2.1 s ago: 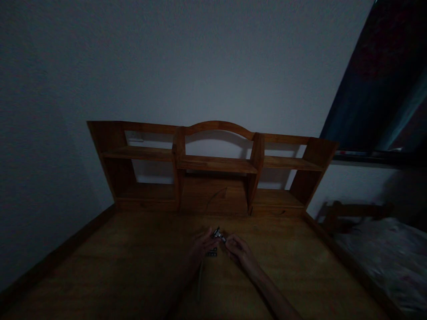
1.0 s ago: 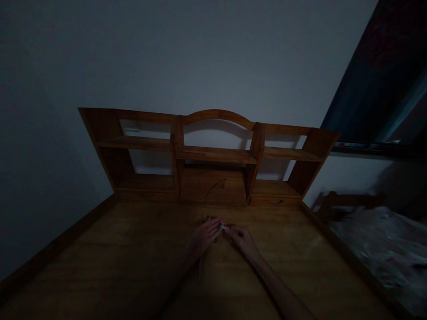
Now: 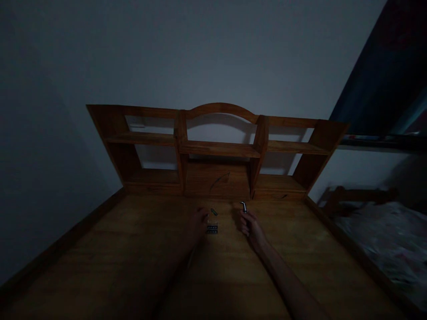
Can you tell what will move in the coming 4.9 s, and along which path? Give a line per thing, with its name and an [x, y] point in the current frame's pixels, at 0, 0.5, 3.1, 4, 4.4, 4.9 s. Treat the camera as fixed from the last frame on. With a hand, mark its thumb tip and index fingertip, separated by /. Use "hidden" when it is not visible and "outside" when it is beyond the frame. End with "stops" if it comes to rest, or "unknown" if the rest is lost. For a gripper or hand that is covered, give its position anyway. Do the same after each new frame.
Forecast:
silver and black razor handle: [245, 211] [244, 214] [245, 216] [246, 217] stops
dark razor blade cartridge: [214, 212] [214, 212] [218, 223] [217, 227] stops
left hand: [211, 217]/[212, 213] [213, 232]/[216, 223] [217, 221]/[217, 222] [218, 224]/[218, 223] stops

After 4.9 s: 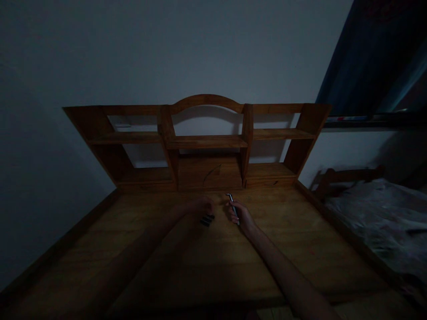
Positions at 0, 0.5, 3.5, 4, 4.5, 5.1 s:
right hand: [231, 202]/[229, 205] [230, 204]/[228, 206] [229, 207]/[235, 215] [230, 207]/[235, 216] [227, 206]/[230, 214] [226, 205]/[225, 208]

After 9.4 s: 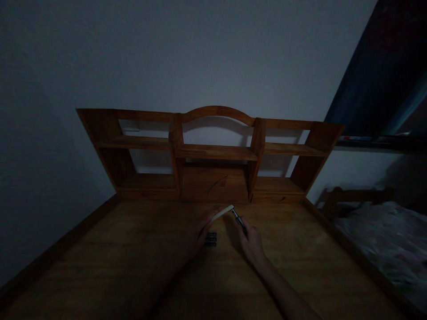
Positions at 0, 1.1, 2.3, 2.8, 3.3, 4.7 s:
right hand: [239, 223]/[234, 220] [238, 225]/[234, 221] [236, 224]/[243, 236] [239, 227]/[247, 237] stops

